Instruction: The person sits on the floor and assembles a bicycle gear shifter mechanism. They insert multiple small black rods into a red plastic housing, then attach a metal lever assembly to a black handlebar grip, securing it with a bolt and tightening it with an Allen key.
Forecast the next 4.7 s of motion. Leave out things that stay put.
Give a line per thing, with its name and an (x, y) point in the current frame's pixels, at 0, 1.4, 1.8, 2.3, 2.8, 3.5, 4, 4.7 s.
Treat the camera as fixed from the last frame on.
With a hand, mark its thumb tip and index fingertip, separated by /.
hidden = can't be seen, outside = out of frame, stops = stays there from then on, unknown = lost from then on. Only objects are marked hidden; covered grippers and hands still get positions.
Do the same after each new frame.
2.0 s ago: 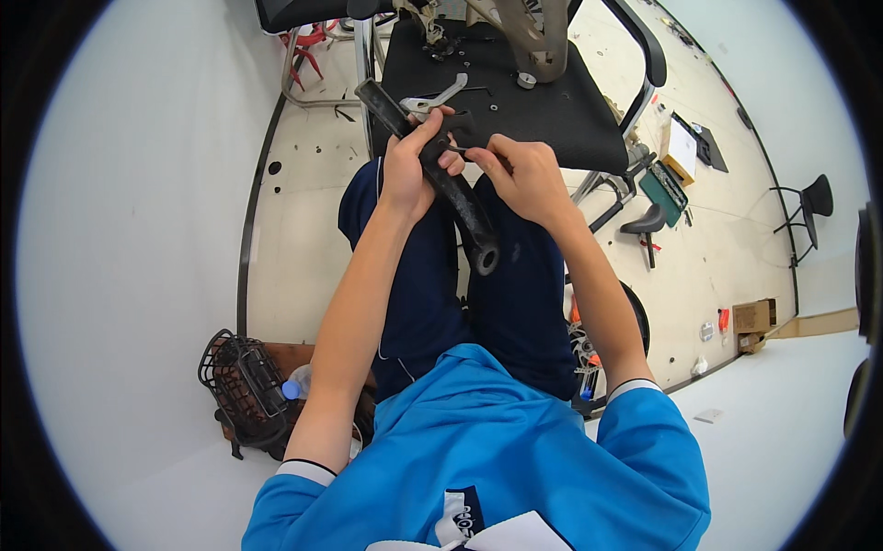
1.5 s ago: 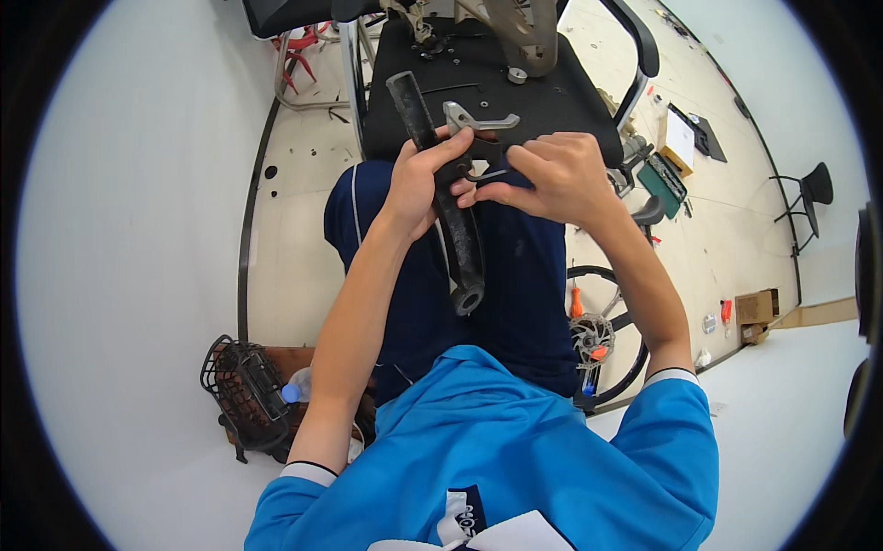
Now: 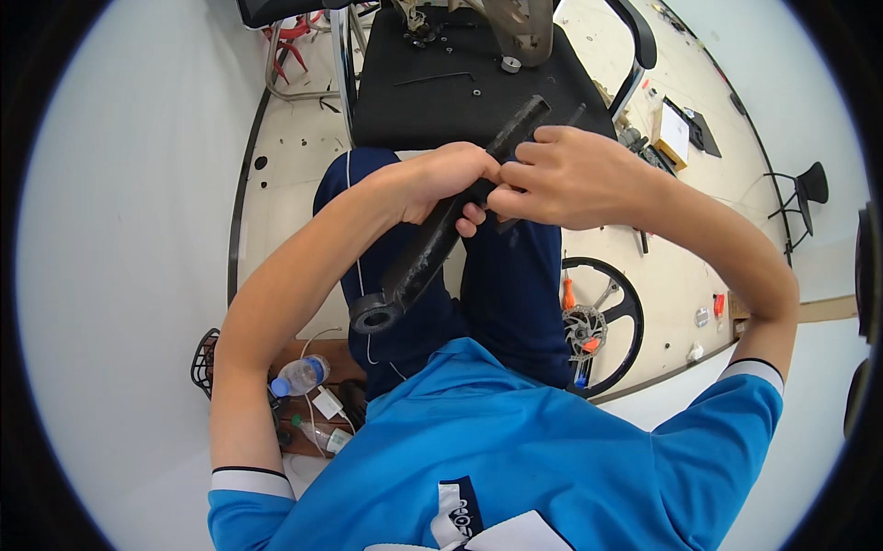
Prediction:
black handlebar with grip and silver lever: (458, 209) (442, 174) (457, 185) (460, 225) (457, 268) (433, 284) (417, 327) (420, 190)
black Allen key: (545, 158) (532, 152) (544, 164) (537, 209) (530, 227) (490, 219) (446, 273) (466, 193)
left hand: (506, 183)/(499, 193) (484, 143)/(474, 154) (464, 179)/(458, 120) (439, 190)/(447, 199) (430, 273)/(418, 281) (412, 289)/(385, 292) (390, 308)/(385, 317) (430, 147)/(419, 162)
right hand: (515, 205)/(519, 193) (488, 182)/(513, 183) (509, 195)/(511, 192) (511, 226)/(508, 222) (504, 242)/(494, 240) (470, 265)/(490, 258) (425, 306)/(438, 262) (444, 209)/(469, 196)

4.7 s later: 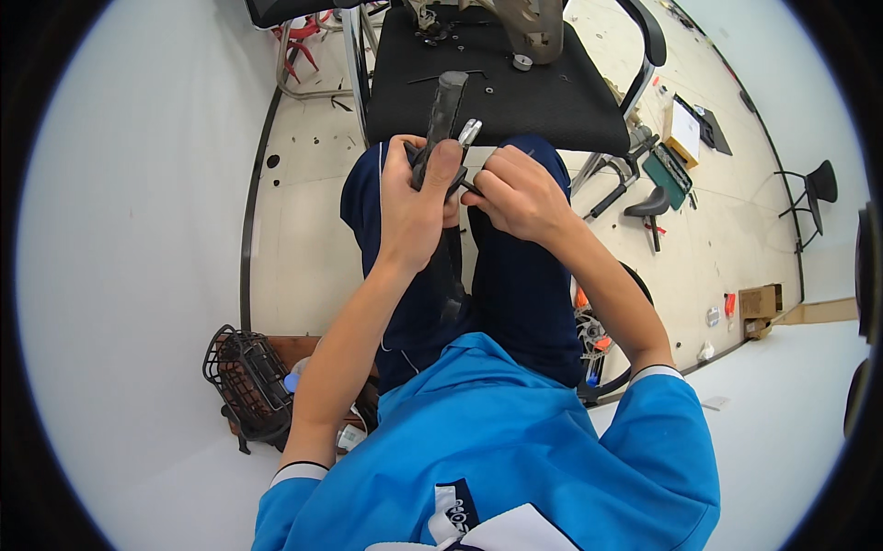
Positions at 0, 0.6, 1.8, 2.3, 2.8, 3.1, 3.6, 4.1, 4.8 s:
black handlebar with grip and silver lever: (436, 186) (431, 187) (459, 187) (466, 154) (484, 143) (466, 143) (473, 160) (504, 185) (507, 177)
black Allen key: (481, 189) (477, 191) (500, 166) (523, 176) (542, 186) (552, 191) (533, 157) (547, 177) (573, 165)
left hand: (446, 143)/(435, 158) (443, 150)/(432, 148) (478, 153)/(481, 153) (494, 141)/(483, 153) (509, 126)/(497, 129) (494, 115)/(496, 120) (489, 106)/(504, 102) (550, 158)/(544, 120) (534, 158)/(527, 125)
right hand: (459, 205)/(484, 192) (456, 206)/(478, 196) (518, 69)/(526, 119) (477, 126)/(477, 155) (523, 150)/(523, 168) (602, 102)/(601, 147) (582, 92)/(583, 131) (570, 97)/(582, 132) (616, 91)/(608, 132)

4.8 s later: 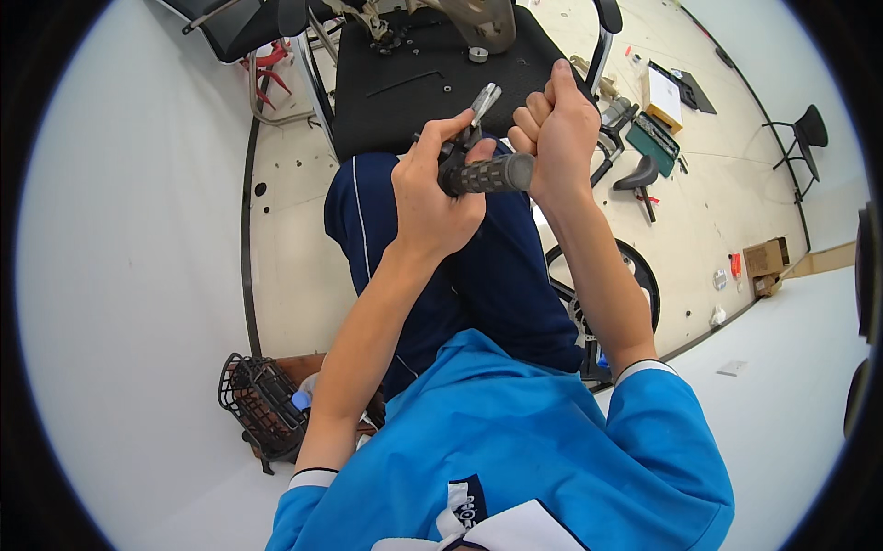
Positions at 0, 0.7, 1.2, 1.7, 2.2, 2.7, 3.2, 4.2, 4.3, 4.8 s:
black handlebar with grip and silver lever: (461, 174) (442, 156) (436, 143) (415, 176) (425, 180) (422, 174) (408, 152) (429, 154) (422, 157) (407, 178)
black Allen key: (528, 149) (500, 173) (478, 193) (501, 166) (496, 165) (488, 171) (456, 177) (472, 213) (468, 212) (487, 187)
left hand: (485, 150)/(472, 119) (468, 128)/(460, 134) (461, 121)/(457, 130) (427, 128)/(441, 112) (447, 134)/(450, 115) (452, 140)/(449, 134) (444, 120)/(441, 132) (461, 134)/(462, 138) (457, 131)/(460, 133) (421, 120)/(433, 117)
right hand: (561, 65)/(558, 109) (470, 168)/(472, 187) (424, 256)/(448, 253) (549, 81)/(553, 126) (535, 82)/(541, 122) (529, 59)/(527, 113) (363, 265)/(417, 247) (433, 291)/(461, 276) (418, 301)/(458, 277) (471, 220)/(488, 240)

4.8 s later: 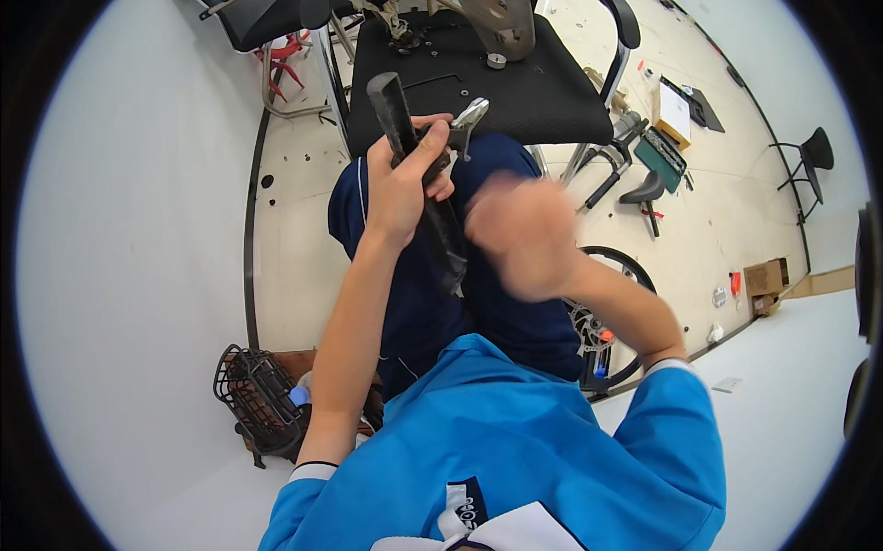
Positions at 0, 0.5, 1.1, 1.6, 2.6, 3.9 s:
black handlebar with grip and silver lever: (424, 179) (449, 181) (450, 186) (456, 185) (447, 190) (450, 181)
black Allen key: (502, 193) (526, 165) (532, 169) (525, 169) (527, 155) (523, 168)
left hand: (442, 122)/(453, 120) (474, 140)/(474, 118) (481, 150)/(476, 122) (491, 172)/(475, 137) (457, 139)/(476, 118) (477, 150)/(468, 129)
right hand: (490, 225)/(504, 246) (582, 74)/(584, 122) (581, 81)/(584, 126) (555, 87)/(564, 127) (581, 55)/(584, 108) (564, 52)/(578, 113)

